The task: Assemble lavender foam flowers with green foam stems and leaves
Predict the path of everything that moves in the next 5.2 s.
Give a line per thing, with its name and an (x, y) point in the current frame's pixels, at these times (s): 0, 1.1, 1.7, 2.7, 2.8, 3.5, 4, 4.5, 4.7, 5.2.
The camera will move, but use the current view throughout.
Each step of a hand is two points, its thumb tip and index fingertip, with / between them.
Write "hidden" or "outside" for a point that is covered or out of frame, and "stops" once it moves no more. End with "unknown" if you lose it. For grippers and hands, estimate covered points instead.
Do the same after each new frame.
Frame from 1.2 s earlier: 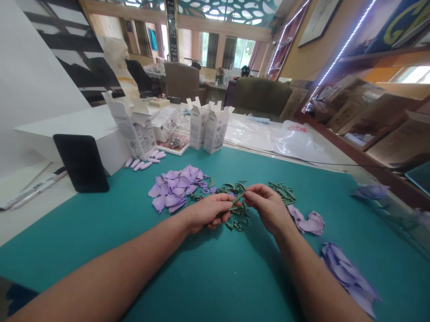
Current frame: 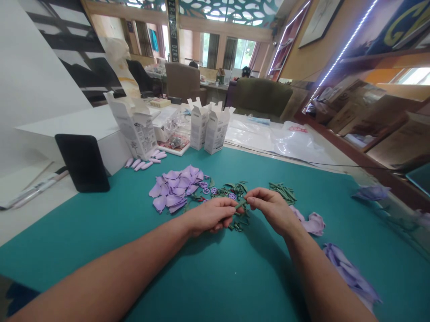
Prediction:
long green flower stem: (237, 207) (237, 207) (238, 204) (237, 206) (237, 206) (236, 205) (238, 206) (211, 228) (210, 228) (211, 221)
left hand: (237, 213)/(242, 215) (234, 210)/(241, 216) (236, 210)/(239, 218) (234, 209)/(240, 216) (234, 209)/(240, 214) (234, 211)/(238, 215) (237, 211)/(239, 214) (234, 205)/(239, 200) (233, 206)/(239, 198) (225, 190)/(232, 190)
right hand: (246, 200)/(246, 200) (244, 202)/(242, 199) (246, 196)/(249, 204) (243, 199)/(247, 207) (243, 199)/(248, 207) (242, 194)/(244, 203) (241, 195)/(245, 204) (259, 184)/(256, 191) (262, 185)/(259, 189) (260, 192)/(255, 189)

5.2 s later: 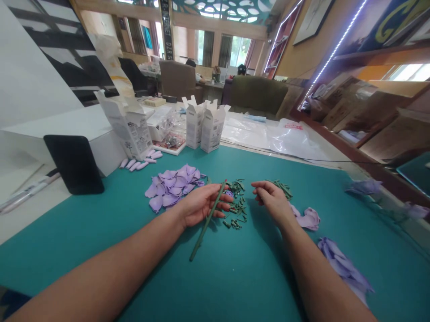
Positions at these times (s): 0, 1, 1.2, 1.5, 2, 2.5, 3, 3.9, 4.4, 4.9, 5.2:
long green flower stem: (208, 220) (204, 215) (204, 215) (204, 215) (205, 218) (205, 221) (205, 229) (206, 234) (209, 232) stops
small green connector piece: hidden hidden hidden hidden hidden (230, 206) (238, 190) (240, 195) (239, 199) stops
left hand: (222, 188)/(228, 189) (212, 179)/(221, 183) (212, 180)/(222, 183) (213, 180)/(222, 183) (216, 183)/(225, 186) (219, 186)/(228, 190) (230, 198)/(236, 198) (234, 208)/(239, 207) (235, 209)/(241, 209) (235, 209)/(240, 211) (236, 209)/(239, 213)
right hand: (256, 189)/(251, 186) (242, 202)/(233, 203) (237, 208)/(226, 211) (235, 205)/(227, 205) (229, 210)/(226, 212) (232, 209)/(230, 209) (241, 193)/(239, 192) (242, 192)/(240, 196) (242, 194)/(241, 199) stops

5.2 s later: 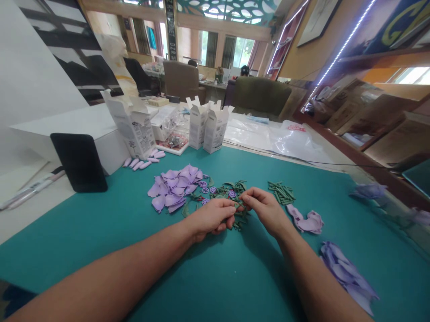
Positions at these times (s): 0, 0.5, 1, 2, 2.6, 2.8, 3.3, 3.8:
long green flower stem: (212, 232) (211, 230) (209, 229) (212, 235) (208, 233) (208, 232) (203, 231) (203, 221)
small green connector piece: (241, 201) (239, 199) (239, 195) (241, 195) (235, 195) (234, 194) (225, 191) (220, 180)
left hand: (239, 211)/(241, 214) (237, 209)/(238, 212) (233, 207)/(240, 205) (238, 214)/(238, 200) (234, 206)/(235, 197) (232, 198)/(235, 198) (228, 191)/(233, 193) (223, 184)/(226, 186)
right hand: (242, 196)/(242, 202) (240, 193)/(238, 197) (242, 193)/(240, 194) (243, 196)/(241, 194) (249, 189)/(246, 190) (250, 188)/(251, 195) (251, 193)/(247, 196) (240, 203)/(234, 199)

